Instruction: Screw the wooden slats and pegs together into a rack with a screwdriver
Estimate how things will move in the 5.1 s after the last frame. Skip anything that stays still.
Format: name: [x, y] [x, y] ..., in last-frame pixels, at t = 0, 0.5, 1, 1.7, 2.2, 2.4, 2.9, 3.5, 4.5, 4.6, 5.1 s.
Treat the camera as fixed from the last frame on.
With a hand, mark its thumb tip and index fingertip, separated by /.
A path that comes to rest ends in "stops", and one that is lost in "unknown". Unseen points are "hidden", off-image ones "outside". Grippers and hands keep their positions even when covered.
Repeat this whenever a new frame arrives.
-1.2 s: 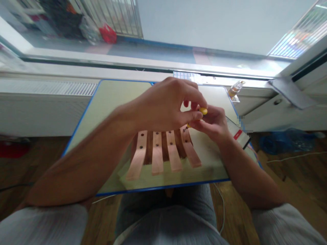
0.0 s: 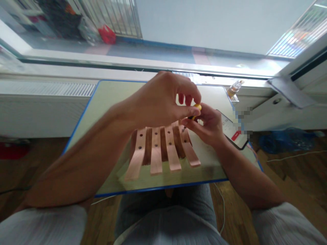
left hand: [197, 109]/[197, 110] [196, 110]/[198, 110] [198, 115]/[196, 111] [196, 116]/[195, 110] [194, 112]/[196, 113] [194, 113]/[198, 113] [196, 113]/[194, 111] [193, 114]/[193, 111] [193, 117]/[192, 112] [193, 116]/[190, 111] [192, 112]/[195, 113]
right hand: [181, 123]/[191, 121] [185, 123]/[189, 122] [181, 125]/[195, 121] [183, 125]/[196, 121] [187, 123]/[190, 123] [186, 124]/[191, 122] [182, 126]/[197, 120] [180, 126]/[191, 124] [182, 122]/[193, 128] [181, 122]/[194, 128] [187, 121]/[189, 121]

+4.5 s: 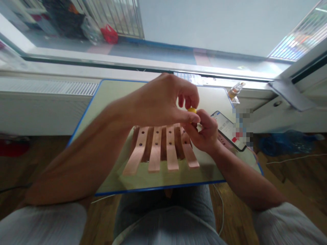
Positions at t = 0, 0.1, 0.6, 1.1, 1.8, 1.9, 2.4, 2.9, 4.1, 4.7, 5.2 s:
wooden slat rack: [163, 144] [163, 144] [163, 144] [163, 144] [163, 144] [163, 144] [164, 140] [163, 143] [160, 134] stops
left hand: [195, 118]/[194, 112] [195, 117]/[192, 112] [194, 113]/[197, 114] [197, 115]/[196, 112] [183, 123]/[192, 105] [173, 126]/[178, 115] [177, 124]/[178, 116] [182, 122]/[187, 118] [201, 111]/[201, 111] [193, 112]/[189, 110] [194, 109]/[198, 109]
right hand: [183, 123]/[194, 129] [182, 122]/[195, 129] [189, 122]/[190, 122] [182, 122]/[197, 124] [185, 123]/[192, 124] [184, 123]/[192, 124] [184, 123]/[196, 124] [186, 124]/[194, 123] [187, 124]/[193, 126] [181, 125]/[189, 125] [187, 124]/[188, 121]

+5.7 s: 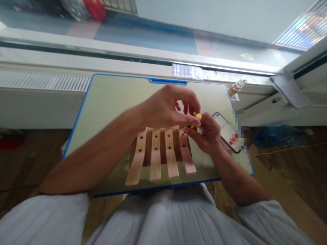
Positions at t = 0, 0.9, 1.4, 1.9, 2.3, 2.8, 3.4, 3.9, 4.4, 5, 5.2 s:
yellow and black screwdriver: [195, 120] [195, 120] [194, 123] [197, 125] [198, 129] [196, 128] [199, 128] [198, 128] [195, 127] [198, 127] [193, 127]
left hand: [198, 123]/[196, 117] [203, 123]/[199, 117] [201, 126]/[197, 122] [202, 132]/[205, 127] [199, 133]/[202, 131] [199, 132]/[199, 129] [202, 133]/[202, 129] [200, 133]/[206, 131] [198, 129]/[201, 128] [199, 130]/[199, 130] [196, 129]/[201, 130]
right hand: [184, 132]/[193, 127] [185, 133]/[192, 130] [183, 135]/[191, 131] [186, 136]/[193, 132] [188, 140]/[187, 131] [185, 140]/[193, 133] [184, 139]/[194, 134] [187, 137]/[190, 133] [187, 136]/[190, 133] [185, 140]/[191, 133] [187, 139]/[190, 135]

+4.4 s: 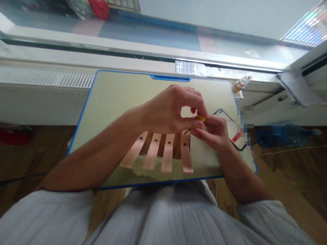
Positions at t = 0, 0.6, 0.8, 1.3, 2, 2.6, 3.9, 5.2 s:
yellow and black screwdriver: [197, 122] [200, 122] [195, 122] [199, 121] [199, 121] [198, 123] [206, 148] [205, 150]
left hand: [201, 124]/[204, 123] [202, 125]/[202, 125] [199, 124]/[203, 125] [201, 124]/[198, 121] [203, 127]/[199, 120] [199, 125]/[209, 127] [126, 119]/[128, 121] [182, 143]/[190, 142]
right hand: [190, 132]/[192, 129] [187, 135]/[194, 128] [189, 135]/[192, 130] [186, 136]/[193, 127] [185, 133]/[195, 129] [188, 129]/[194, 131] [195, 148]/[196, 140] [194, 148]/[197, 141]

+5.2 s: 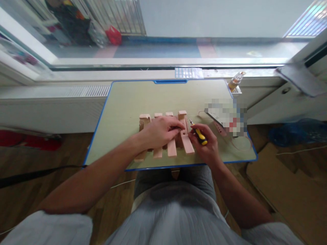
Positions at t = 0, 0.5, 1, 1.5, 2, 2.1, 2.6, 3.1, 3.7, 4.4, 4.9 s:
yellow and black screwdriver: [200, 136] [200, 135] [200, 135] [199, 135] [205, 130] [211, 125] [204, 121] [201, 119] [197, 118] [194, 120] [196, 117]
left hand: [179, 130]/[186, 131] [183, 132]/[189, 136] [182, 133]/[187, 134] [183, 133]/[188, 136] [186, 135]/[189, 136] [185, 135]/[189, 136] [185, 135]/[187, 138] [185, 135]/[186, 138] [183, 134]/[187, 135] [183, 133]/[187, 134] [187, 131]/[188, 132]
right hand: [190, 135]/[192, 129] [190, 135]/[192, 129] [190, 135]/[192, 129] [190, 135]/[192, 130] [196, 130]/[196, 125] [200, 128]/[200, 123] [192, 128]/[194, 125] [191, 127]/[190, 126] [187, 128]/[188, 130] [185, 130]/[184, 129] [185, 127]/[188, 128]

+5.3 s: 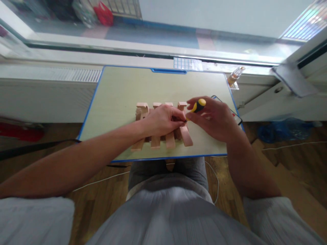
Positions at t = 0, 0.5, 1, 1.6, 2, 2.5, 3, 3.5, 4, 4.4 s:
left hand: [183, 123]/[186, 126] [188, 123]/[185, 123] [187, 120]/[190, 121] [190, 119]/[189, 116] [190, 121]/[193, 118] stops
right hand: [186, 116]/[187, 107] [187, 110]/[190, 102] [182, 111]/[184, 98] [180, 113]/[193, 102] [189, 111]/[197, 101] [191, 111]/[192, 101] [194, 108]/[193, 94] [191, 108]/[191, 95] [192, 108]/[192, 94] [187, 107]/[197, 100]

